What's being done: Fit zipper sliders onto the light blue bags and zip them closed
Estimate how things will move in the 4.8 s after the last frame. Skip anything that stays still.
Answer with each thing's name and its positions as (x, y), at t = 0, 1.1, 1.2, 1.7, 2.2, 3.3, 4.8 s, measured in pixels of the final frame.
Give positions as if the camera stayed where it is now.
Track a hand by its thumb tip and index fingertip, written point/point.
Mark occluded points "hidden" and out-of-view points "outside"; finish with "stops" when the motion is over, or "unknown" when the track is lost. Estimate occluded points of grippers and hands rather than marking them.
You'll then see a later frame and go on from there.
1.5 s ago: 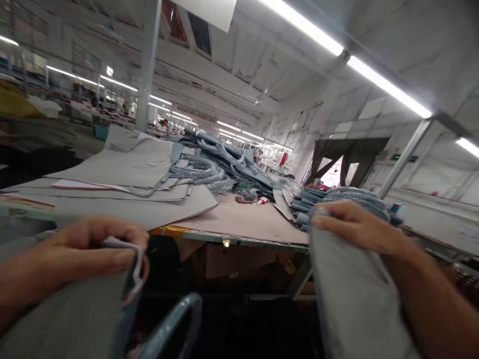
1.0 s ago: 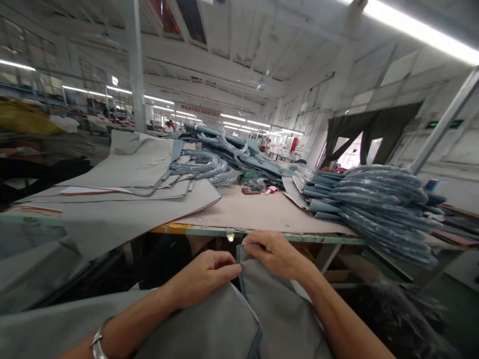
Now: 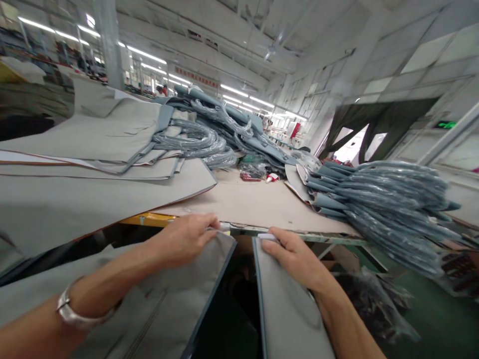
light blue bag with grey lining: (195, 304) (190, 277) (190, 277) (198, 271) (199, 270) (202, 268) (212, 265)
left hand: (217, 230)/(216, 237) (216, 244)/(205, 253) (218, 241)/(206, 252) (223, 235)/(212, 249) (224, 236)/(215, 250) (225, 236)/(221, 246) (226, 231)/(220, 247)
right hand: (264, 242)/(269, 252) (231, 247)/(241, 255) (230, 246)/(240, 254) (231, 244)/(243, 251) (230, 244)/(241, 251) (228, 239)/(238, 244) (228, 235)/(236, 243)

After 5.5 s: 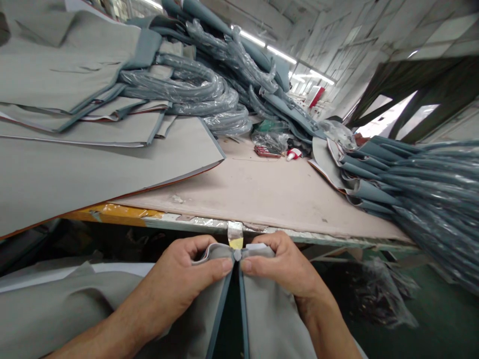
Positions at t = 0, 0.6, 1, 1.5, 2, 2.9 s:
light blue bag with grey lining: (210, 317) (209, 318) (210, 317) (217, 309) (214, 310) (209, 316)
left hand: (236, 261)/(224, 267) (237, 262)/(217, 267) (237, 258)/(224, 265) (241, 256)/(231, 259) (238, 254)/(227, 261) (240, 230)/(231, 245)
right hand: (239, 271)/(254, 271) (241, 271)/(255, 273) (240, 267)/(255, 272) (240, 259)/(254, 266) (239, 260)/(254, 266) (246, 233)/(262, 250)

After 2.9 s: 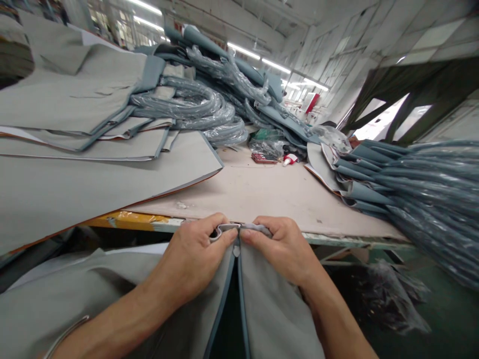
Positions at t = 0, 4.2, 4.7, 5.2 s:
metal zipper slider: (237, 250) hidden hidden outside

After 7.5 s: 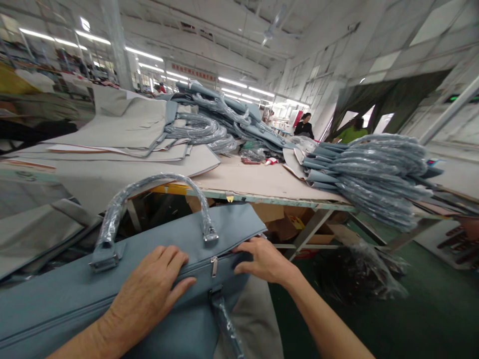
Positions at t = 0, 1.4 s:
light blue bag with grey lining: (168, 294) (192, 266)
metal zipper slider: (214, 265) (224, 220)
left hand: (189, 276)/(186, 267) (180, 206)/(171, 213)
right hand: (236, 268)/(232, 255) (290, 244)/(275, 229)

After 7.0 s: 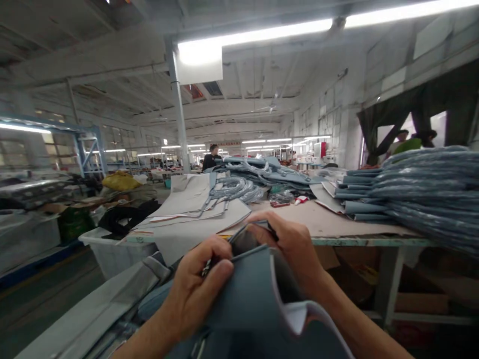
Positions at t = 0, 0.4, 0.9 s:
light blue bag with grey lining: (236, 309) (257, 299) (228, 305)
metal zipper slider: (207, 267) (239, 261) (252, 265)
right hand: (254, 226)/(249, 226) (286, 212)/(283, 213) (309, 233)/(310, 228)

